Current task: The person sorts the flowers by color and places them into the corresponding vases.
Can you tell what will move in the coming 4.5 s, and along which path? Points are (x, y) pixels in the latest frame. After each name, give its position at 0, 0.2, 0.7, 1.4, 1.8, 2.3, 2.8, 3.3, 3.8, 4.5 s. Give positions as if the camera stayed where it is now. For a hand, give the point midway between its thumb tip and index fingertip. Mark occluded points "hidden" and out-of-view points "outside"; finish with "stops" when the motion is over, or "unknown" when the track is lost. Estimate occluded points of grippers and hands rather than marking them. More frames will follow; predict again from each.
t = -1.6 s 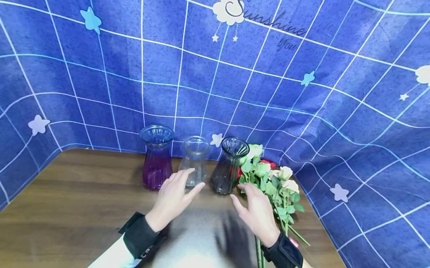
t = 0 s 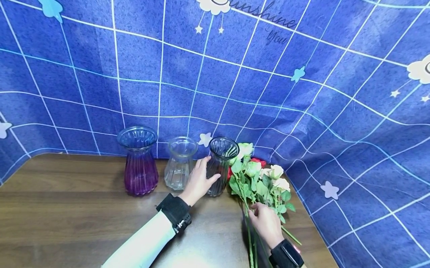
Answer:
pale green long-stemmed rose: (248, 192) (248, 192) (248, 192) (247, 191) (248, 190) (252, 188) (258, 177) (268, 143) (280, 110) (286, 73)
right hand: (245, 209) (245, 209) (243, 207) (241, 206) (245, 204) (250, 198) (253, 187) (260, 153) (269, 119) (276, 80)

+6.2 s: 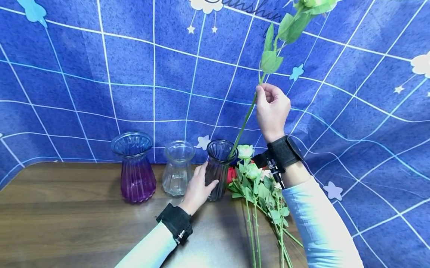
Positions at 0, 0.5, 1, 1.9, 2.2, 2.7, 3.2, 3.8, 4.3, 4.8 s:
pale green long-stemmed rose: (261, 80) (257, 90) (258, 96) (255, 102) (253, 106) (250, 113) (245, 124) (236, 133) (233, 135) (234, 136)
right hand: (254, 86) (250, 96) (250, 102) (247, 107) (245, 112) (242, 119) (237, 130) (230, 140) stops

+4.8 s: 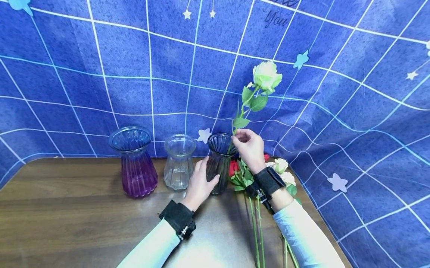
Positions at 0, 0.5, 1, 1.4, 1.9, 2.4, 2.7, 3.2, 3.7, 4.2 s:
right hand: (229, 135) (230, 135) (233, 134) (240, 135) (255, 153) (262, 181) (258, 192) (254, 198) (253, 198) (255, 195)

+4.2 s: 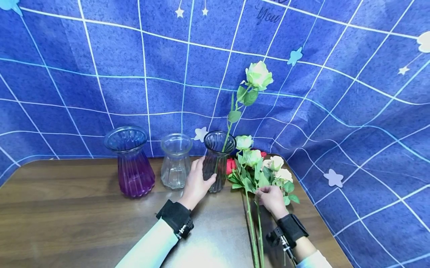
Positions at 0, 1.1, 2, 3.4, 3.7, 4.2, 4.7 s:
pale green long-stemmed rose: (257, 191) (279, 148) (306, 88) (278, 59) (276, 63) (276, 70) (267, 81)
right hand: (253, 193) (272, 150) (292, 93) (267, 63) (266, 68) (265, 74) (257, 84)

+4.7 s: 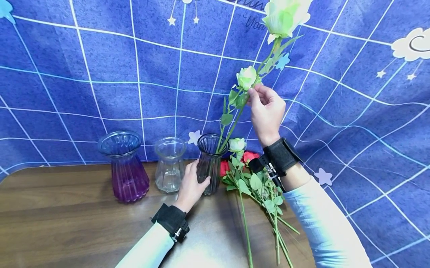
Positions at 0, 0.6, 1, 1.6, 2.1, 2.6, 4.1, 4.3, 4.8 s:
pale green long-stemmed rose: (253, 85) (245, 100) (239, 109) (235, 117) (231, 123) (229, 127) stops
right hand: (247, 88) (238, 101) (234, 110) (229, 118) (226, 124) (223, 130) (223, 133) (224, 134) (238, 139)

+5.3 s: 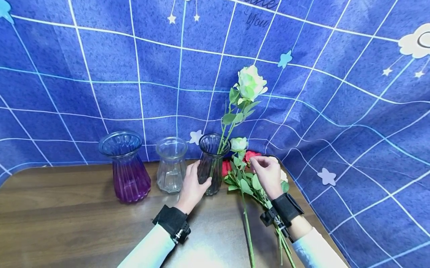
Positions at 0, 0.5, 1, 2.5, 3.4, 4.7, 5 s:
pale green long-stemmed rose: (243, 193) (243, 193) (243, 193) (243, 192) (259, 187) (285, 107) (276, 85)
right hand: (246, 158) (245, 185) (240, 199) (237, 197) (251, 188) (271, 114) (262, 94)

